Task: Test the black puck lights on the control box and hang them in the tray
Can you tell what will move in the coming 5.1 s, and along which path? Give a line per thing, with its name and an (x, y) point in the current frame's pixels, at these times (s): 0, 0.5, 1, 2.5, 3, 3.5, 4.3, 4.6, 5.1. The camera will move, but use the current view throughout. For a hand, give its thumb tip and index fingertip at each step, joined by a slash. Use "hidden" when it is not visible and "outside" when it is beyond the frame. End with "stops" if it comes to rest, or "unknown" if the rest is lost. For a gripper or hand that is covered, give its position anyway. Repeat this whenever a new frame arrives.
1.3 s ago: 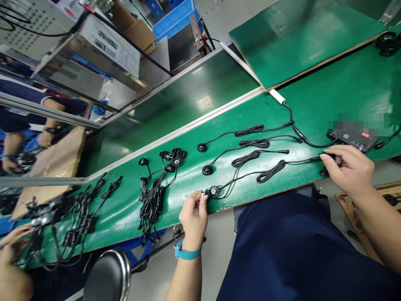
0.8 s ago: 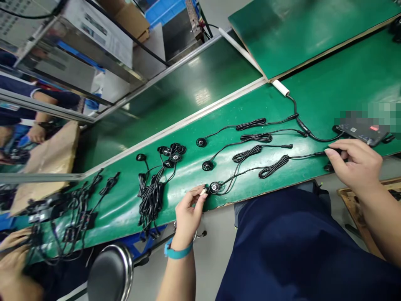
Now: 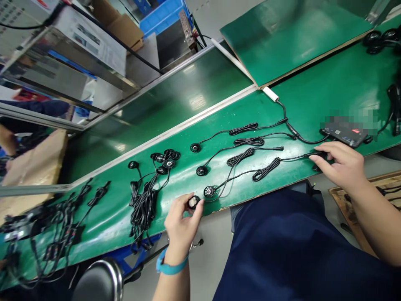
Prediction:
black puck light with cable: (209, 191) (209, 191) (209, 192) (197, 198) stops
black puck light with cable: (194, 201) (190, 181) (190, 181) (214, 175) (204, 181) (199, 181) (199, 180) (198, 179) (195, 178)
small silver metal piece: (192, 201) (200, 179) (200, 179) (200, 179) (200, 179) (199, 178) (199, 178) (198, 177) (194, 179)
left hand: (201, 203)/(194, 197) (198, 177)/(190, 172) (312, 164)/(303, 165) (309, 154)/(305, 159) (243, 170)/(235, 157) (207, 180)/(201, 179) (206, 180)/(200, 178) (201, 179)/(198, 180) (193, 179)/(193, 181)
right hand: (311, 156)/(314, 150) (318, 156)/(311, 152) (318, 158)/(312, 156) (316, 153)/(306, 153) (337, 154)/(342, 147) (343, 157)/(348, 148) (340, 155)/(346, 143) (340, 155)/(348, 146) (337, 154)/(348, 146)

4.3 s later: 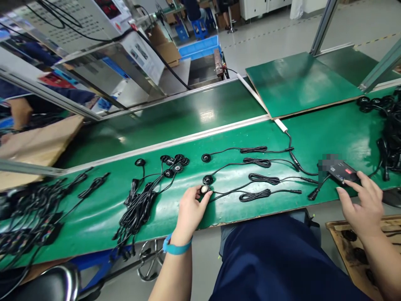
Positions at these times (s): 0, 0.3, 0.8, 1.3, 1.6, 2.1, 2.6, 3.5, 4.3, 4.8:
black puck light with cable: (208, 180) (208, 180) (208, 180) (208, 180) (208, 180) (208, 180) (208, 180) (208, 180) (221, 171) (229, 167)
small silver metal piece: (204, 189) (204, 188) (201, 189) (205, 180) (204, 174) (207, 175) (207, 177) (242, 168) stops
left hand: (210, 192)/(203, 189) (206, 190)/(202, 191) (199, 189)/(198, 191) (205, 180)/(204, 183) (202, 174)/(201, 172) (203, 175)/(201, 173) (203, 176)/(199, 173) (295, 182)/(293, 180) (306, 179)/(302, 179) (306, 179)/(307, 171)
right hand: (336, 190)/(342, 180) (337, 190)/(343, 183) (335, 189)/(344, 183) (335, 190)/(345, 184) (342, 192)/(354, 186) (322, 186)/(322, 180) (310, 186)/(307, 182) (314, 181)/(307, 180) (313, 182)/(306, 178) (325, 187)/(320, 179)

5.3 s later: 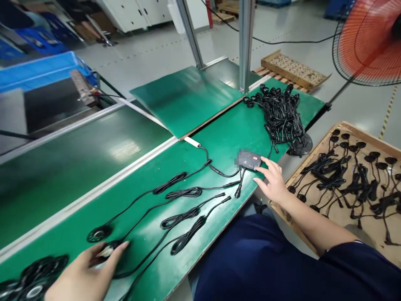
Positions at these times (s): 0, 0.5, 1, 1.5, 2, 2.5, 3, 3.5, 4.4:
black puck light with cable: (112, 249) (109, 251) (105, 255) (97, 257) (101, 258) (101, 258) (101, 258) (116, 260) (110, 266)
black puck light with cable: (99, 233) (99, 233) (99, 233) (99, 233) (99, 233) (99, 233) (99, 233) (99, 233) (110, 218)
small silver metal piece: (107, 251) (95, 258) (98, 254) (94, 256) (81, 257) (83, 237) (90, 228) stops
left hand: (121, 244)/(109, 249) (118, 246)/(104, 246) (119, 246)/(105, 247) (101, 251)/(103, 252) (77, 259)/(83, 258) (85, 231)/(89, 233) (179, 200)/(176, 190) (223, 190)/(221, 199) (227, 181)/(227, 182)
right hand: (256, 177)/(256, 169) (252, 175)/(254, 167) (253, 175)/(255, 167) (253, 174)/(255, 166) (253, 174)/(255, 166) (253, 174)/(256, 166) (233, 184)/(230, 182) (233, 183)/(232, 186) (235, 178)/(229, 177)

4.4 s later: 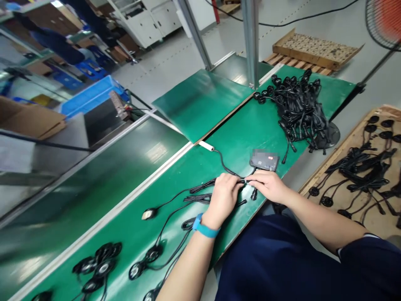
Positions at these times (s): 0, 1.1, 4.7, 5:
black puck light with cable: (150, 214) (148, 213) (155, 210) (160, 210)
left hand: (244, 184)/(243, 185) (251, 182)/(249, 185) (144, 215)/(150, 216) (135, 219)/(141, 220)
right hand: (252, 181)/(245, 180) (254, 182)/(248, 181) (272, 177)/(273, 168) (265, 183)/(264, 181)

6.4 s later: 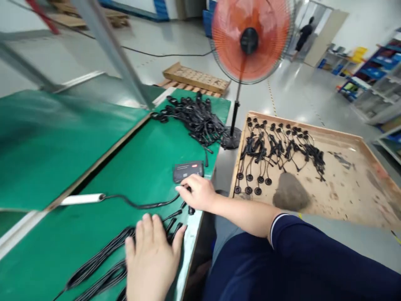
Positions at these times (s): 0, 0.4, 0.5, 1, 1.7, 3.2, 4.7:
black puck light with cable: outside outside outside outside outside (314, 164) (329, 158)
black puck light with cable: outside outside outside outside outside (311, 159) (327, 155)
black puck light with cable: outside outside outside outside outside (315, 160) (331, 153)
black puck light with cable: outside outside outside outside outside (355, 153) (369, 140)

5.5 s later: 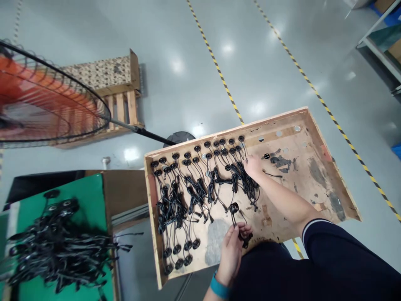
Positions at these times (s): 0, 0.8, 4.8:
black puck light with cable: (234, 209) (254, 204) hidden
black puck light with cable: (234, 207) (254, 200) hidden
black puck light with cable: (236, 207) (269, 196) hidden
black puck light with cable: (246, 159) (242, 149) hidden
left hand: (238, 227)/(243, 226) (253, 218)/(253, 221) unknown
right hand: (244, 163)/(245, 164) (270, 205)/(271, 213) unknown

